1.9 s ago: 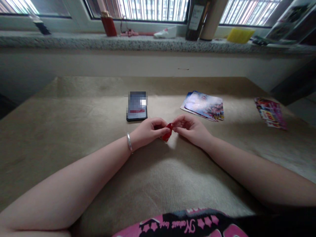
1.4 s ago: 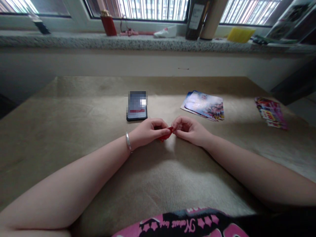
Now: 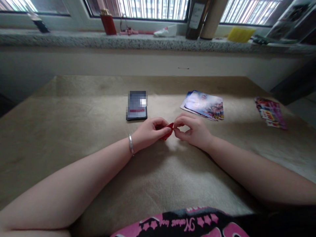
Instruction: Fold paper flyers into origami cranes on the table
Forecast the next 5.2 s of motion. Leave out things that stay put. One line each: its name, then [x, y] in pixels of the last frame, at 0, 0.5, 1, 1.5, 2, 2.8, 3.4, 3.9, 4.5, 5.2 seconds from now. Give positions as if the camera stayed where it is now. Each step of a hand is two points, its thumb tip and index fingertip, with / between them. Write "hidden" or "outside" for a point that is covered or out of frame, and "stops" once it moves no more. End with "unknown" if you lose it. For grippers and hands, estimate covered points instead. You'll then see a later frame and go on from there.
red and white origami crane: [169, 130] [169, 130] [168, 129] [167, 128] [166, 128] [166, 128] [167, 124] [167, 126] [172, 119] [171, 119]
left hand: [174, 130]/[170, 133] [173, 130]/[170, 131] [173, 130]/[170, 132] [171, 127]/[168, 129] [171, 127]/[168, 129] [171, 127]/[167, 127] [173, 125]/[169, 124] [172, 123]/[168, 124] [169, 126]/[169, 126] [170, 127]/[170, 126]
right hand: [176, 130]/[175, 131] [174, 128]/[173, 130] [174, 127]/[172, 129] [174, 127]/[172, 128] [173, 128]/[173, 128] [169, 131]/[171, 129] [169, 130]/[172, 130] [170, 132]/[172, 133] [170, 128]/[177, 130] [171, 125]/[175, 127]

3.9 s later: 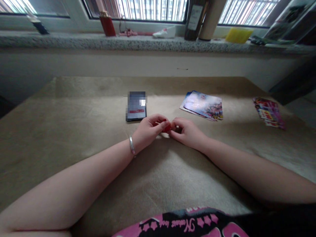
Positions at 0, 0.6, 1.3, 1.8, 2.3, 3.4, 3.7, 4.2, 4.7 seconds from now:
red and white origami crane: [167, 126] [172, 120] [171, 120] [171, 122] [173, 123] [170, 121] [170, 118] [170, 117] [172, 121]
right hand: [170, 132]/[172, 134] [169, 128]/[177, 130] [171, 126]/[174, 127] [176, 122]/[176, 124] [180, 119]/[176, 124] [172, 122]/[176, 124] [172, 122]/[175, 125] [173, 122]/[176, 123] [174, 126]/[175, 125]

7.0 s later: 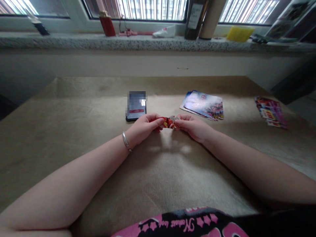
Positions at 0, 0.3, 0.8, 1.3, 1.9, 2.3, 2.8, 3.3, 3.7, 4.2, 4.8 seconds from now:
red and white origami crane: [168, 122] [168, 122] [168, 122] [169, 122] [169, 123] [169, 121] [169, 118] [170, 116] [171, 114] [171, 112] [172, 111]
left hand: [167, 120]/[164, 125] [168, 121]/[165, 125] [169, 122]/[167, 126] [168, 122]/[168, 125] [169, 122]/[168, 124] [167, 121]/[168, 122] [164, 113]/[164, 121] [163, 112]/[164, 119] [160, 108]/[154, 123] [165, 117]/[166, 121] [170, 126]/[173, 123]
right hand: [173, 122]/[175, 126] [171, 122]/[172, 126] [173, 122]/[177, 126] [174, 121]/[179, 124] [176, 121]/[179, 123] [174, 121]/[173, 123] [174, 114]/[171, 118] [177, 109]/[174, 116] [180, 107]/[174, 117] [182, 116]/[183, 106] [178, 113]/[180, 113]

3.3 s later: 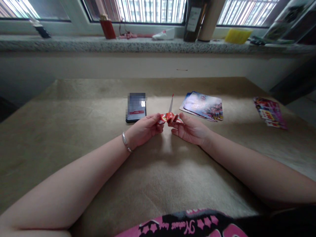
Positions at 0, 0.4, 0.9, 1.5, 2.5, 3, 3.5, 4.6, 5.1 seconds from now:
red and white origami crane: [169, 118] [170, 116] [171, 114] [172, 113] [155, 101] stops
blue and red printed flyer: hidden hidden hidden hidden hidden hidden [198, 108] [194, 107] [182, 112]
left hand: [163, 114]/[164, 121] [160, 110]/[154, 125] [165, 119]/[166, 122] [170, 128]/[172, 124] [164, 131]/[167, 132] [163, 131]/[166, 131] [164, 131]/[166, 131] [165, 131]/[167, 131] [162, 127]/[168, 125]
right hand: [177, 111]/[173, 118] [180, 109]/[173, 118] [182, 118]/[182, 107] [177, 115]/[179, 115] [158, 100]/[159, 101] [168, 107]/[168, 100] [192, 111]/[192, 105] [191, 120]/[192, 121] [182, 127]/[184, 129]

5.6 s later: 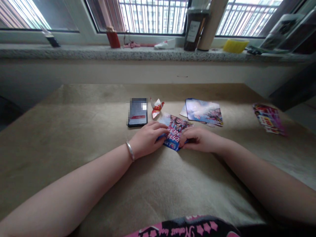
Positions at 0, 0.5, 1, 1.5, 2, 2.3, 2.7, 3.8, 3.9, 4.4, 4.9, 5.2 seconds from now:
blue and red printed flyer: [173, 131] [173, 138] [177, 148] [178, 148] [177, 145] [176, 142] [175, 138] [174, 138] [173, 137] [170, 138] stops
left hand: [166, 137]/[170, 134] [166, 143]/[170, 137] [170, 149]/[176, 146] [172, 148]/[177, 143] [170, 146]/[175, 141] [162, 144]/[169, 140] [163, 145]/[171, 141] [165, 147]/[171, 135] [165, 147]/[171, 135] [159, 142]/[164, 137] [158, 139]/[163, 138] [157, 140]/[164, 137]
right hand: [182, 147]/[181, 150] [186, 143]/[188, 142] [180, 138]/[177, 138] [178, 134]/[174, 136] [186, 142]/[180, 141] [185, 142]/[178, 137] [185, 136]/[179, 133] [184, 134]/[173, 137] [184, 133]/[174, 134] [180, 134]/[172, 134] [177, 135]/[169, 134] [176, 136]/[168, 133]

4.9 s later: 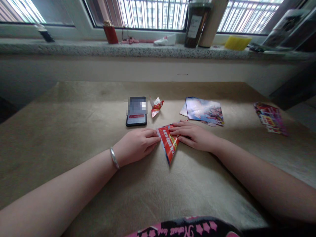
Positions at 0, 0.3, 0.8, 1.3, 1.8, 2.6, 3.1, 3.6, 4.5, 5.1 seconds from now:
left hand: [156, 143]/[162, 141] [155, 143]/[163, 141] [156, 143]/[162, 140] [159, 144]/[163, 139] [162, 146]/[164, 138] [166, 147]/[169, 135] [166, 145]/[170, 136] [167, 146]/[170, 136] [166, 148]/[173, 138] [166, 149]/[176, 143]
right hand: [178, 138]/[169, 136] [177, 139]/[168, 136] [176, 139]/[167, 136] [175, 139]/[167, 135] [174, 139]/[168, 136] [175, 139]/[173, 140] [176, 141]/[176, 141] [181, 142]/[180, 145] [182, 144]/[181, 146] [181, 142]/[180, 143]

